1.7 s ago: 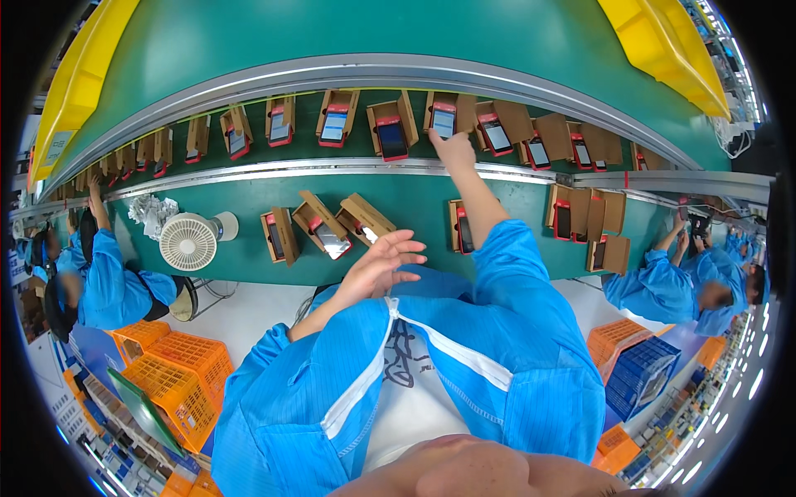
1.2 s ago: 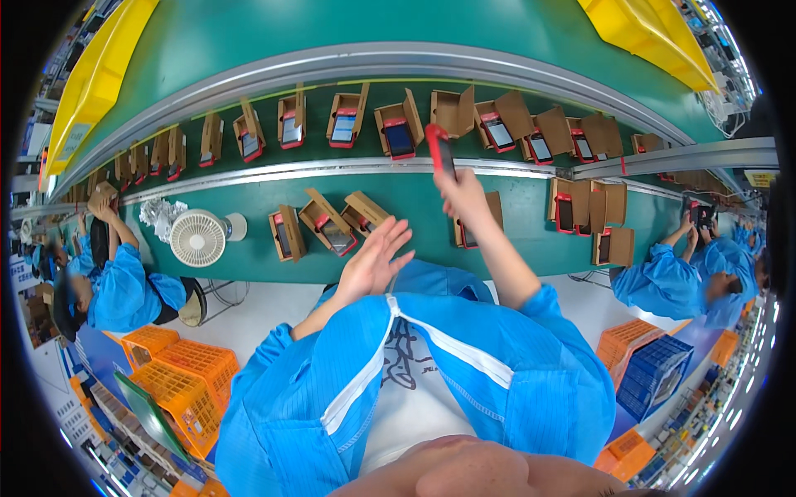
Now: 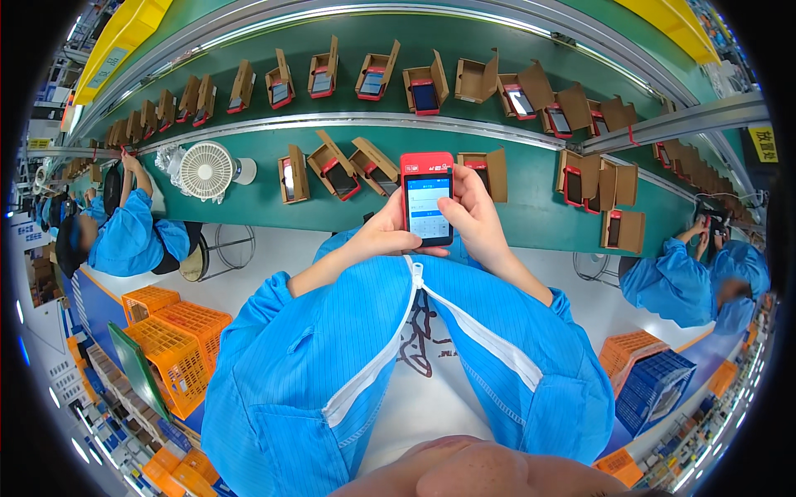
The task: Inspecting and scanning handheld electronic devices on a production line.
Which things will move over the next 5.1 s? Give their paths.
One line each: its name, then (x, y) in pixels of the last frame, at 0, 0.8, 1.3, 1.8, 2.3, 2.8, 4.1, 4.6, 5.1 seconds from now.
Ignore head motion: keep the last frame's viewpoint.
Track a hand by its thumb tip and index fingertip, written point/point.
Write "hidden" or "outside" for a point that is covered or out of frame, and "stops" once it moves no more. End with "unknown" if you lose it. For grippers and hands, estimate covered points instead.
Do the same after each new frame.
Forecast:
red handheld terminal: (428, 199) (418, 189) (421, 196) (434, 147) (499, 89) (519, 95) stops
red handheld terminal: (424, 97) (424, 97) (424, 97) (424, 97) (424, 97) (452, 105) (424, 196) stops
left hand: (427, 240)/(430, 177) (418, 235)/(424, 172) (420, 238)/(425, 175) (415, 204)/(431, 158) (391, 175)/(408, 151) (390, 156)/(405, 143) (414, 239)/(420, 171) (422, 231)/(417, 168) (421, 234)/(422, 173)
right hand: (446, 198)/(446, 165) (433, 202)/(442, 160) (440, 189)/(440, 166) (437, 189)/(461, 154) (495, 102)/(520, 108) (466, 111)/(460, 123) (450, 218)/(435, 179) (449, 213)/(433, 178) (440, 194)/(429, 184)

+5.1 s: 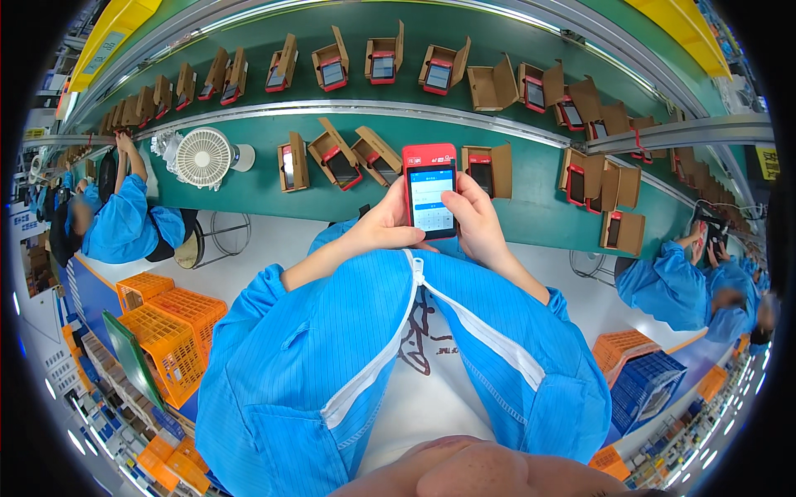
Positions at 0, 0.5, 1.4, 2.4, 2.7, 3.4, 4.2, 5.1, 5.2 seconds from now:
red handheld terminal: (432, 191) (433, 192) (437, 191) (530, 102) stops
red handheld terminal: (437, 77) (437, 77) (437, 77) (437, 77) (460, 56) (403, 185) (331, 257) (331, 171) (335, 156)
left hand: (428, 233)/(430, 168) (428, 232)/(432, 169) (433, 234)/(434, 169) (390, 163)/(406, 137) (395, 162)/(413, 142) (407, 206)/(421, 158) (376, 261)/(397, 183) (357, 215)/(380, 142) (358, 207)/(379, 137)
right hand: (449, 192)/(437, 180) (453, 193)/(441, 182) (454, 182)/(442, 177) (480, 111)/(507, 116) (464, 87)/(482, 104) (447, 188)/(435, 157) (408, 217)/(407, 191) (388, 179)/(390, 154) (393, 167)/(392, 146)

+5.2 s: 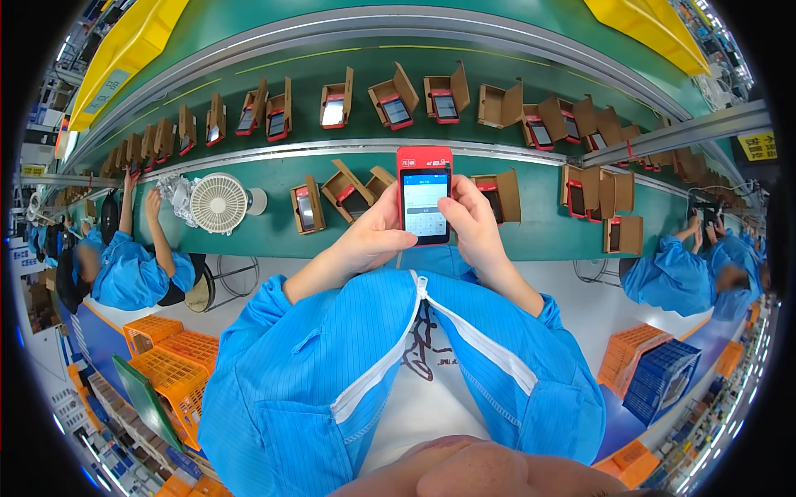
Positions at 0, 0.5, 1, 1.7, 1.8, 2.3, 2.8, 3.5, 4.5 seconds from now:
red handheld terminal: (425, 195) (411, 186) (480, 118) (526, 113) stops
red handheld terminal: (444, 106) (444, 106) (444, 106) (461, 105) (463, 108) (385, 191) (391, 231) (387, 226) (378, 226)
left hand: (421, 238)/(425, 174) (406, 228)/(412, 168) (407, 196)/(423, 164) (404, 182)/(415, 164) (401, 176)/(411, 162) (382, 221)/(406, 170) (383, 277)/(402, 213) (376, 272)/(397, 209) (365, 275)/(386, 210)
right hand: (443, 201)/(437, 182) (428, 192)/(429, 173) (479, 136)/(476, 145) (456, 116)/(480, 119) (458, 117)/(474, 132) (426, 208)/(434, 171) (412, 242)/(412, 200) unknown

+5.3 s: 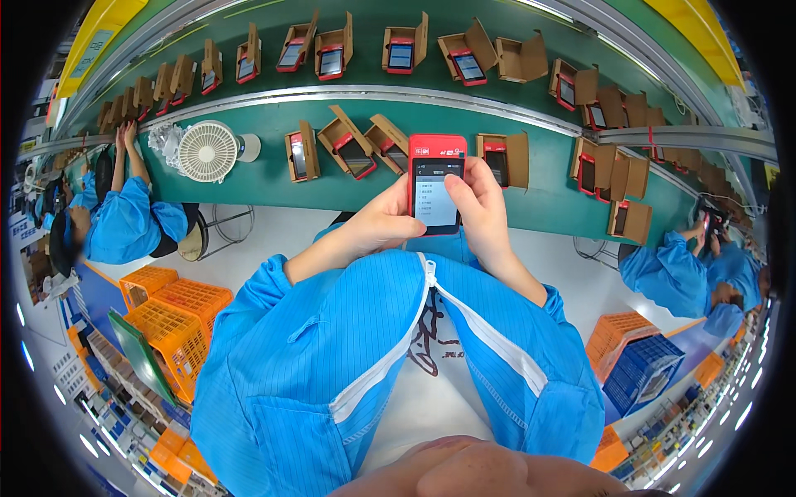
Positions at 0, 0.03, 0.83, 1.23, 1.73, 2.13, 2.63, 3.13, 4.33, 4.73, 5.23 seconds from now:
red handheld terminal: (437, 185) (440, 185) (536, 64) (586, 97) stops
red handheld terminal: (468, 67) (468, 67) (468, 67) (478, 63) (433, 132) (468, 197) (486, 216) (492, 215) (465, 202) (447, 176) (533, 72)
left hand: (429, 228)/(442, 167) (432, 228)/(444, 167) (443, 179)/(459, 151) (417, 152)/(430, 132) (409, 136)/(424, 128) (459, 230)/(464, 170) (474, 249)/(475, 183) (479, 247)/(481, 183) (457, 239)/(459, 177) (447, 215)/(447, 154) (442, 188)/(454, 157)
right hand: (452, 177)/(450, 160) (455, 175)/(452, 160) (527, 79)/(531, 88) (489, 82)/(516, 86) (439, 163)/(458, 145) (495, 191)/(476, 165) (500, 212)/(489, 179) (508, 212)/(496, 179) (477, 195)/(469, 175) (452, 215)/(477, 159) (532, 82)/(540, 91)

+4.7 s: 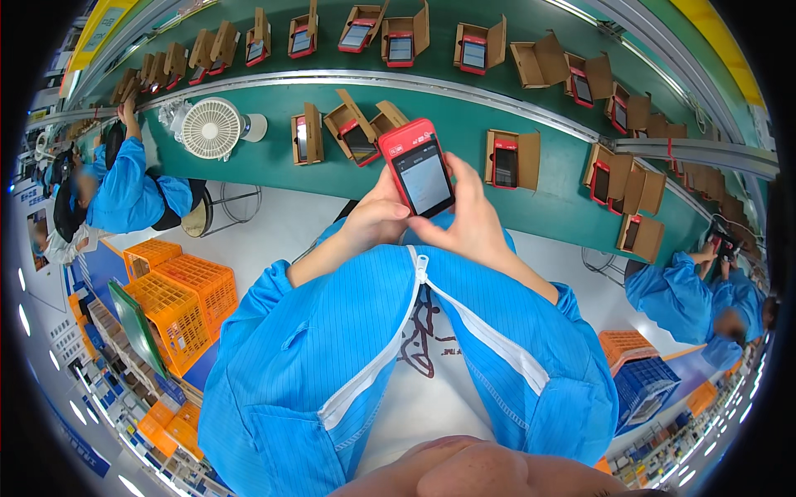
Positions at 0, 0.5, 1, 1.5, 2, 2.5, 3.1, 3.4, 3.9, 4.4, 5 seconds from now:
red handheld terminal: (418, 170) (545, 63) (567, 82) stops
red handheld terminal: (473, 55) (473, 55) (484, 46) (415, 123) (458, 198) (457, 214) (448, 211) (444, 207) (440, 204) (452, 144) (554, 81)
left hand: (413, 214)/(426, 145) (414, 183)/(437, 149) (402, 144)/(424, 127) (403, 140)/(422, 120) (447, 234)/(455, 166) (445, 246)/(455, 175) (441, 242)/(451, 174) (438, 241)/(448, 172) (434, 242)/(442, 173) (419, 206)/(438, 149) (382, 156)/(403, 135)
right hand: (425, 214)/(459, 153) (543, 75)/(551, 86) (474, 65)/(504, 79) (422, 190)/(459, 149) (484, 192)/(471, 158) (473, 208)/(468, 169) (468, 206)/(463, 167) (457, 210)/(458, 168) (458, 191)/(455, 167) (456, 170)/(486, 132) (479, 83)/(511, 86)

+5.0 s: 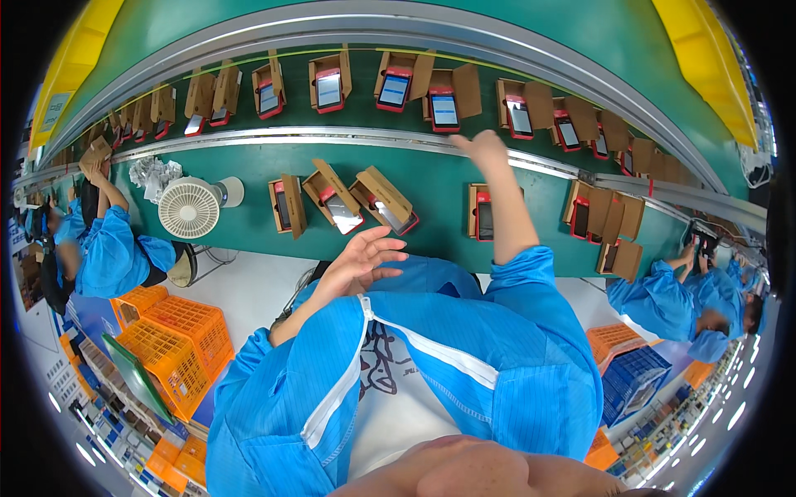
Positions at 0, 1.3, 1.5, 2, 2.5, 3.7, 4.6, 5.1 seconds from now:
red handheld terminal: (444, 111) (443, 295) (445, 296) (446, 300) (446, 299) (507, 158) (533, 126) (533, 126)
red handheld terminal: (393, 89) (393, 89) (393, 89) (393, 89) (393, 89) (393, 89) (461, 95) (394, 255)
left hand: (377, 264)/(393, 227) (442, 335)/(446, 269) (442, 339)/(446, 270) (442, 335)/(447, 270) (442, 334)/(448, 265) (425, 312)/(439, 248) (377, 249)/(399, 220) (386, 256)/(400, 220)
right hand: (461, 135)/(493, 133) (471, 308)/(461, 278) (465, 311)/(458, 285) (468, 309)/(460, 285) (462, 308)/(458, 284) (498, 175)/(503, 176) (446, 107)/(476, 114) (405, 291)/(437, 243)

